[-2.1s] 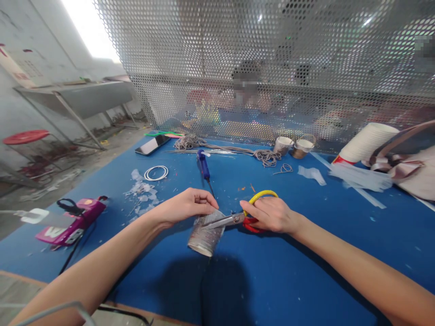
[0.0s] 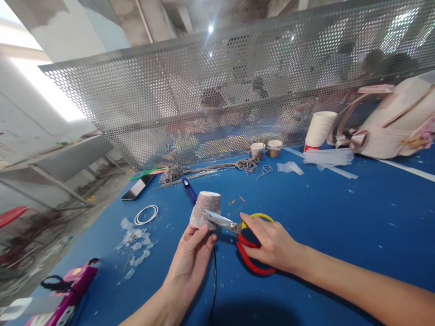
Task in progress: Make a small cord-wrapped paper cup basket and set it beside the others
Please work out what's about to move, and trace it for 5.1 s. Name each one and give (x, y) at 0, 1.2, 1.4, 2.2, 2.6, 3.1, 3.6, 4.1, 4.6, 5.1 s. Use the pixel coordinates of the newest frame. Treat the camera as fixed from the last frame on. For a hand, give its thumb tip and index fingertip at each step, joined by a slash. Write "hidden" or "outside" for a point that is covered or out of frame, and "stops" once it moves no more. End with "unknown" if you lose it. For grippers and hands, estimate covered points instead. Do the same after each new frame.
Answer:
cord-wrapped paper cup with white trim: (206, 210) (206, 211) (208, 212) (208, 212) (208, 209) (222, 220) (210, 213) (206, 211) (205, 209) (204, 208)
scissors with red and yellow handles: (240, 230) (249, 218) (242, 229) (241, 229) (250, 214) (244, 201) (251, 211) (246, 230) (242, 235) (243, 234)
left hand: (208, 227)/(203, 218) (206, 227)/(199, 215) (205, 226)/(203, 217) (206, 227)/(203, 223) (201, 223)/(198, 219) (224, 236)/(220, 227) (208, 224)/(207, 220) (207, 224)/(205, 220) (205, 224)/(203, 220) (203, 224)/(201, 217)
right hand: (243, 243)/(239, 213) (250, 232)/(246, 208) (247, 240)/(242, 213) (244, 242)/(239, 216) (248, 225)/(245, 211) (235, 210)/(238, 199) (246, 224)/(246, 200) (252, 238)/(246, 214) (247, 246)/(240, 217) (247, 246)/(242, 219)

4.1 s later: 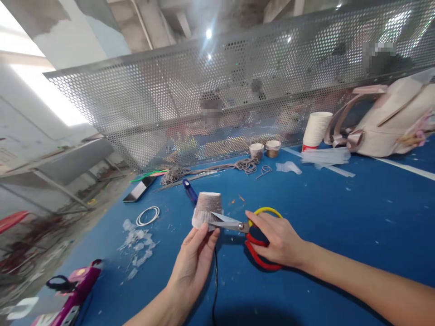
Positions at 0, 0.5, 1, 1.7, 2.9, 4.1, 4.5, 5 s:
right hand: (253, 236)/(246, 212) (247, 244)/(240, 216) (248, 244)/(242, 218) (247, 241)/(242, 213) (247, 237)/(242, 211) (244, 244)/(240, 221) (250, 240)/(243, 215) (254, 235)/(247, 213)

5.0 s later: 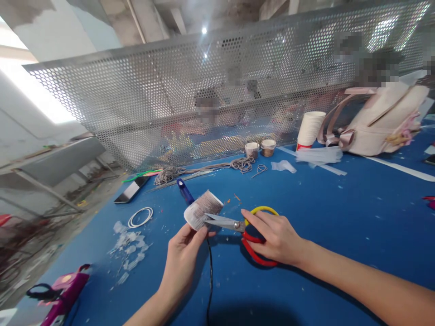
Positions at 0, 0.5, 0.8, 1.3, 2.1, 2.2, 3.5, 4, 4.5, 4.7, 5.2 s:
cord-wrapped paper cup with white trim: (203, 210) (204, 211) (206, 214) (207, 217) (205, 217) (206, 218) (205, 215) (206, 217) (211, 216) (211, 217) (204, 216)
left hand: (207, 227)/(207, 215) (206, 226)/(207, 217) (207, 228)/(210, 222) (209, 229)/(212, 225) (206, 229)/(209, 223) (205, 229)/(209, 225) (207, 228)/(208, 219) (208, 230)/(211, 220) (206, 226)/(210, 219) (205, 225)/(209, 222) (205, 227)/(203, 222)

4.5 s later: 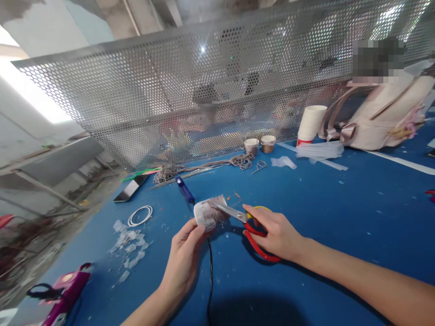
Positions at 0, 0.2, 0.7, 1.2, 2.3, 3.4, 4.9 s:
cord-wrapped paper cup with white trim: (211, 214) (211, 214) (203, 214) (200, 209) (198, 208) (202, 211) (204, 213)
scissors with red and yellow handles: (246, 219) (244, 221) (242, 224) (242, 227) (239, 225) (241, 222) (243, 220)
left hand: (205, 224)/(209, 216) (204, 222)/(209, 219) (204, 225)/(202, 219) (203, 223)/(202, 222) (204, 224)/(201, 224) (206, 224)/(206, 223) (209, 225)/(207, 228)
right hand: (248, 229)/(242, 207) (248, 232)/(242, 208) (247, 233)/(241, 209) (248, 235)/(241, 210) (244, 237)/(237, 211) (246, 231)/(239, 209) (247, 230)/(240, 208)

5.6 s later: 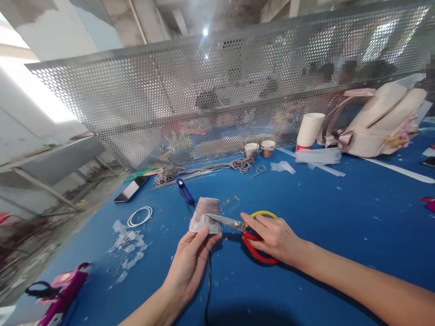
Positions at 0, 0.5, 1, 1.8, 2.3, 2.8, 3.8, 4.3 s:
cord-wrapped paper cup with white trim: (206, 216) (204, 214) (205, 216) (201, 210) stops
left hand: (209, 227)/(209, 230) (210, 226)/(211, 217) (212, 227)/(214, 219) (204, 225)/(201, 224) (201, 225)/(198, 221) (201, 226)/(199, 220) (202, 226)/(200, 221) (202, 228)/(201, 224)

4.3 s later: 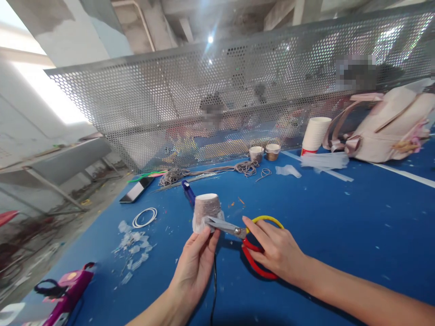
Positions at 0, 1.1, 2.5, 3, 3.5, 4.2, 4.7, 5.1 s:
cord-wrapped paper cup with white trim: (207, 213) (209, 215) (209, 217) (212, 217) (212, 218) (214, 218) (217, 219) (226, 221)
scissors with red and yellow handles: (244, 234) (244, 236) (253, 239) (254, 227) (245, 228) (245, 224) (249, 192) (249, 213)
left hand: (208, 230)/(206, 226) (209, 230)/(207, 228) (211, 226)/(210, 223) (213, 226)/(211, 226) (216, 229)/(214, 230) (218, 228)/(217, 227) (226, 234)/(225, 226) (217, 233)/(229, 226)
right hand: (250, 242)/(243, 219) (243, 249)/(241, 224) (252, 250)/(246, 231) (258, 238)/(252, 213) (249, 237)/(244, 213) (246, 233)/(245, 207) (247, 205)/(248, 190) (240, 229)/(239, 206)

